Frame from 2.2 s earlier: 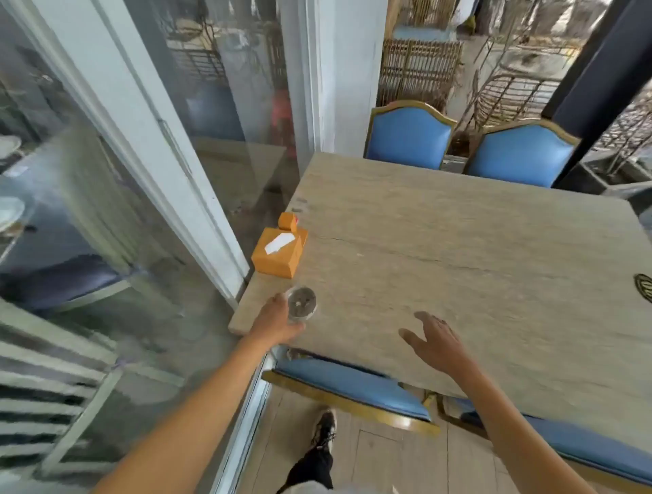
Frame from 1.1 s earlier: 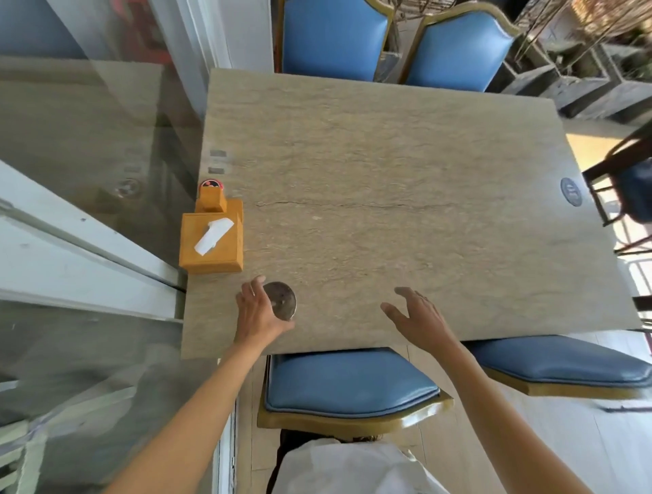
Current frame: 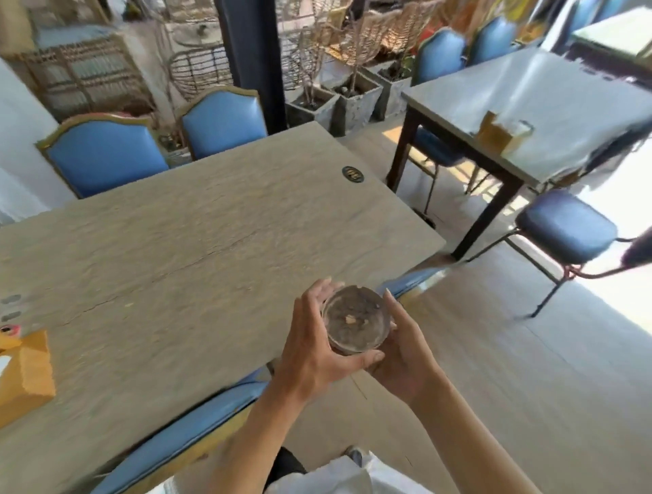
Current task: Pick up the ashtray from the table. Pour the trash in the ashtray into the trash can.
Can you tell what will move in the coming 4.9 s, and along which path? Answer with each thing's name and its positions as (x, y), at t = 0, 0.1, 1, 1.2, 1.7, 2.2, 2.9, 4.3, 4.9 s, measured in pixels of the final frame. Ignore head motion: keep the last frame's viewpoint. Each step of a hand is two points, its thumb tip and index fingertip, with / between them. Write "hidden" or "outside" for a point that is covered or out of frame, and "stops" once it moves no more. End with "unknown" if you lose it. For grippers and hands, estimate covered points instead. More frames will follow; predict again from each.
round glass ashtray: (356, 320) (388, 318) (539, 269) (556, 256) (571, 213) (533, 169) (472, 146) (419, 220) (408, 228)
left hand: (382, 357)/(330, 278) (418, 359)/(369, 275) (454, 233)/(438, 238) (477, 227)/(462, 228) (524, 208)/(505, 209) (480, 183)/(467, 186) (445, 191)/(432, 201) (392, 241)/(389, 245) (391, 240)/(389, 244)
right hand: (385, 293)/(351, 305) (417, 292)/(380, 303) (569, 255)/(530, 257) (583, 240)/(547, 244) (595, 196)/(564, 205) (543, 151)/(522, 161) (473, 133)/(461, 144) (415, 209)/(413, 219) (403, 221)/(405, 228)

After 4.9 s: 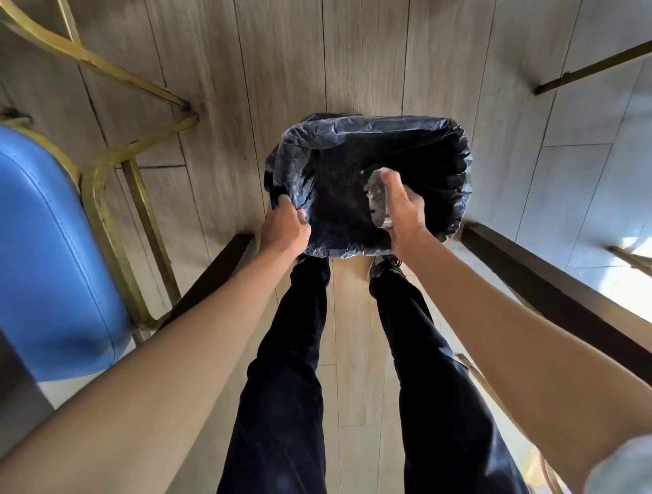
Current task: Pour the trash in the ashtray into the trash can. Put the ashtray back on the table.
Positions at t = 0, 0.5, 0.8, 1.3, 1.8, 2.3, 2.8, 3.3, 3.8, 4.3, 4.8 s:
round glass ashtray: (381, 198) (378, 191) (379, 179) (367, 186) (396, 202) (381, 199) (384, 208) (401, 225) (533, 300) hidden hidden
left hand: (298, 209)/(290, 210) (299, 208)/(291, 208) (300, 210)/(291, 208) (300, 210)/(292, 210) (300, 208)/(290, 207) (301, 210)/(293, 210) (304, 213)/(295, 211) (308, 216)/(291, 213) (355, 313)/(340, 310) unknown
right hand: (380, 174)/(374, 188) (373, 160)/(373, 184) (363, 172)/(393, 169) (339, 200)/(380, 173) (378, 202)/(409, 191) (363, 201)/(382, 186) (366, 213)/(387, 193) (399, 202)/(389, 209) (605, 278)/(522, 262) unknown

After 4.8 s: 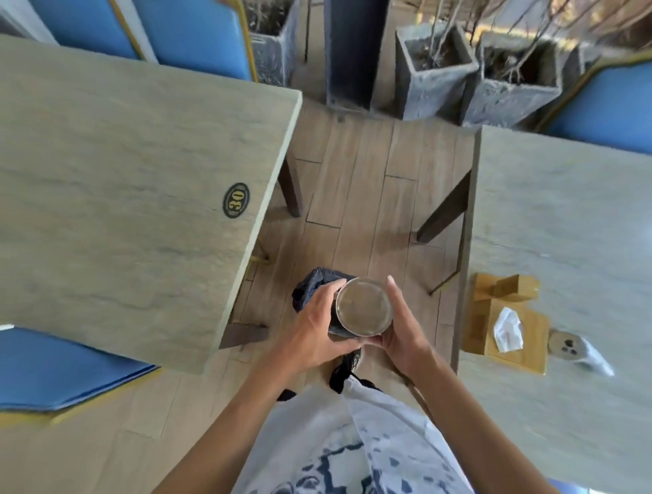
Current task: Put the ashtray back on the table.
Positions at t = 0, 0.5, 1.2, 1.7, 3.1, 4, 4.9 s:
round glass ashtray: (363, 308) (220, 401) outside outside outside (14, 177) (27, 150)
left hand: (367, 341)/(346, 279) (245, 438)/(195, 365) outside outside outside (15, 193)/(2, 177) (30, 168)/(16, 152)
right hand: (387, 277)/(357, 288) (217, 352)/(229, 402) (36, 425)/(53, 459) (39, 332)/(43, 344) (56, 227)/(75, 208) (51, 220)/(71, 206) (48, 219)/(68, 205)

